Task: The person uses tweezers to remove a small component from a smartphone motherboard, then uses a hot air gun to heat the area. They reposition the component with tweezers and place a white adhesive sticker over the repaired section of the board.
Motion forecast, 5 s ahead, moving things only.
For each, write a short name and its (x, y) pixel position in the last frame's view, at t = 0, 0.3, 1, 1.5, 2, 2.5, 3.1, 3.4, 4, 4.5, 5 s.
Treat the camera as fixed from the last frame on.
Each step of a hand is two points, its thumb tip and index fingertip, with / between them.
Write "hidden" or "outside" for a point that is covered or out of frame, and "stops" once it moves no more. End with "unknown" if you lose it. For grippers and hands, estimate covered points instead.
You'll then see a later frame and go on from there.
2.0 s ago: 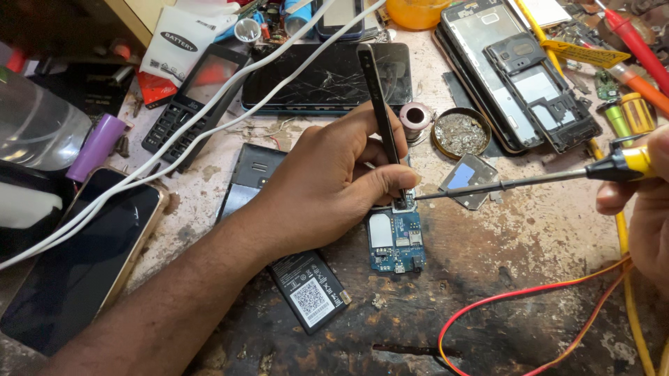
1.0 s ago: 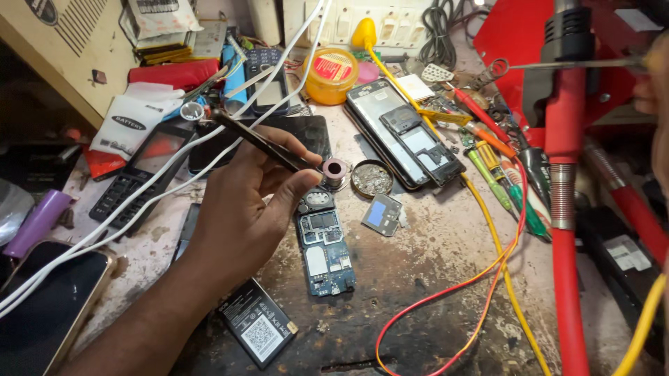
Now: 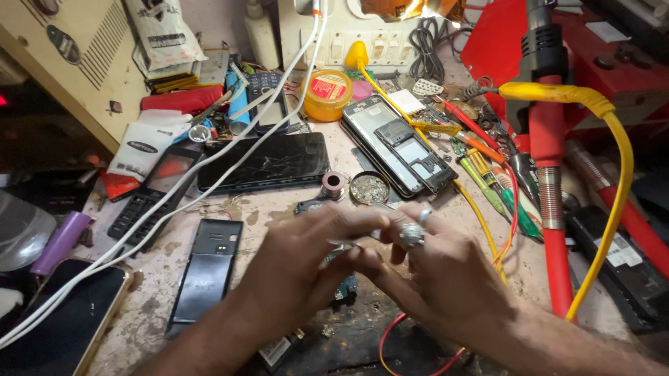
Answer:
blue phone motherboard: (343, 280) (343, 280) (343, 280) (326, 245) (328, 240) (339, 248) (341, 209) stops
black metal tweezers: (368, 234) (412, 261) (392, 304) (399, 309) (399, 299) (450, 242) (487, 223) (463, 221) (452, 242) stops
left hand: (364, 252)/(375, 213) (353, 235)/(339, 180) (314, 222)/(305, 181) (320, 213)/(299, 165) (326, 204)/(312, 166) (340, 198)/(318, 159) (340, 208)/(344, 189) (343, 207)/(347, 185) (352, 220)/(346, 187) stops
right hand: (371, 263)/(381, 225) (371, 244)/(367, 224) (353, 306)/(369, 251) (352, 305)/(368, 255) (354, 304)/(372, 239) (375, 228)/(385, 216) (419, 189)/(404, 184) (408, 220)/(414, 202) (401, 242)/(399, 221) (402, 243)/(397, 223) (400, 246)/(392, 224)

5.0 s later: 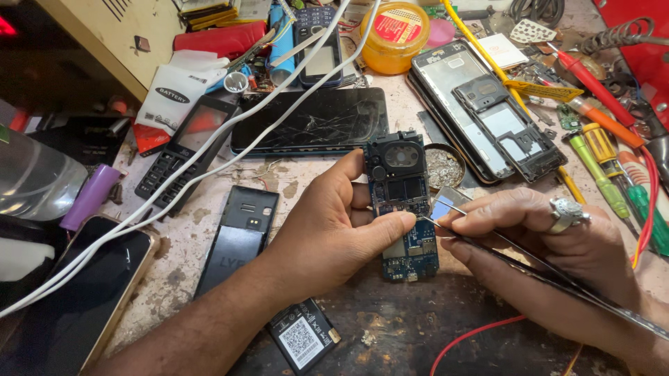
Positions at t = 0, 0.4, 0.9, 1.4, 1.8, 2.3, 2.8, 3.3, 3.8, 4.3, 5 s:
black metal tweezers: (547, 270) (544, 273) (542, 275) (542, 275) (542, 276) (544, 277) (544, 278) (544, 278) (544, 278) (559, 243) (547, 251)
right hand: (467, 256)/(463, 228) (463, 258)/(456, 229) (461, 255)/(455, 228) (461, 253)/(455, 227) (461, 252)/(454, 225) (460, 252)/(456, 227) (461, 251)/(457, 228) (459, 250)/(458, 226) (458, 251)/(456, 226) (468, 231)/(471, 210) (459, 241)/(458, 228)

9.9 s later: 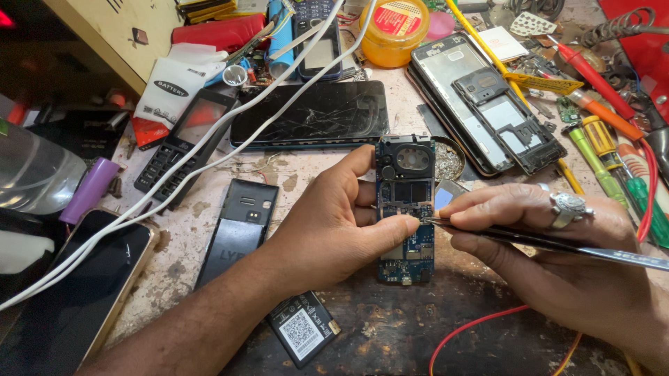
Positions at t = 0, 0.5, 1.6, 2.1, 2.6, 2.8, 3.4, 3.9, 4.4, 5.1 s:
blue phone motherboard: (406, 210) (406, 211) (406, 212) (406, 212) (405, 212) (405, 212) (405, 203) (380, 185) (389, 183) (390, 170)
black metal tweezers: (548, 241) (549, 241) (548, 242) (548, 242) (548, 242) (548, 242) (577, 210) (613, 122) (546, 231) hidden
left hand: (411, 223)/(414, 169) (413, 224)/(416, 171) (412, 226)/(415, 171) (412, 226)/(413, 172) (410, 226)/(414, 171) (412, 224)/(413, 170) (414, 211)/(411, 163) (398, 190)/(389, 142) (369, 152)/(387, 139) (376, 160)/(391, 133)
right hand: (459, 237)/(459, 221) (460, 236)/(459, 221) (463, 238)/(460, 224) (461, 239)/(460, 223) (458, 238)/(461, 223) (460, 239)/(460, 224) (497, 215)/(503, 186) (531, 219)/(560, 210) (552, 278)/(580, 240) (407, 247)/(448, 156)

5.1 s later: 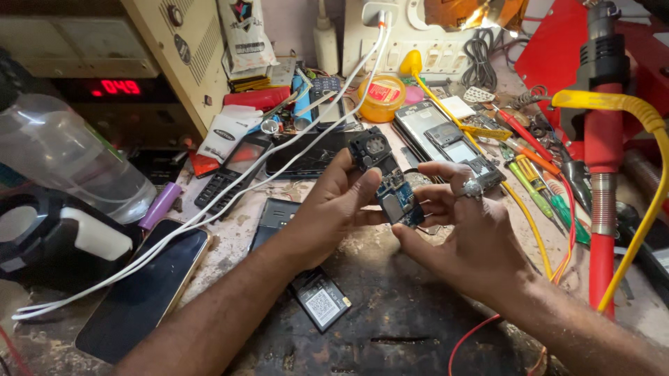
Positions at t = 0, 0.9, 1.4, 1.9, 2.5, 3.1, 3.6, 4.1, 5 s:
blue phone motherboard: (386, 179) (372, 178) (387, 193) (398, 197) (399, 195) (403, 204) (403, 209) (403, 216) (411, 196)
small metal shield plate with white label: hidden (421, 218) (447, 196) (416, 185) (424, 193) (404, 201) (402, 208) (401, 217) (408, 197)
left hand: (377, 170)/(385, 156) (361, 167)/(377, 146) (376, 191)/(390, 160) (390, 197)/(403, 170) (394, 202)/(402, 161) (398, 218)/(405, 170) (398, 225)/(408, 174) (397, 234)/(410, 177) (396, 198)/(405, 200)
right hand: (400, 232)/(423, 169) (419, 229)/(422, 193) (468, 165)/(457, 155) (438, 183)/(414, 173) (452, 185)/(446, 165) (428, 203)/(423, 184) (420, 209)/(417, 195) (419, 216)/(412, 202) (429, 198)/(431, 192)

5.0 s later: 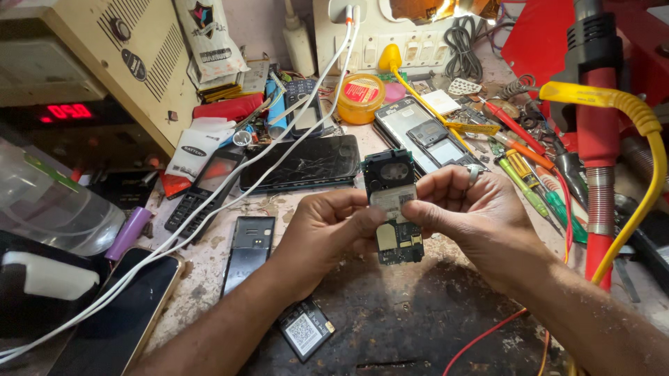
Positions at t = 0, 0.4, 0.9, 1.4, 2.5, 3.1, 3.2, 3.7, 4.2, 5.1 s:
left hand: (377, 212)/(388, 211) (386, 216)/(395, 212) (389, 219)/(395, 215) (384, 216)/(389, 219) (375, 201)/(393, 205) (383, 214)/(388, 204) (386, 217)/(389, 204) (392, 223)/(395, 204) (382, 209)/(383, 182) (386, 213)/(386, 202)
right hand: (414, 208)/(417, 200) (420, 204)/(410, 197) (423, 201)/(418, 201) (425, 204)/(409, 199) (420, 213)/(413, 188) (417, 211)/(417, 183) (418, 211)/(416, 184) (424, 203)/(417, 193) (424, 202)/(412, 184) (420, 200)/(413, 186)

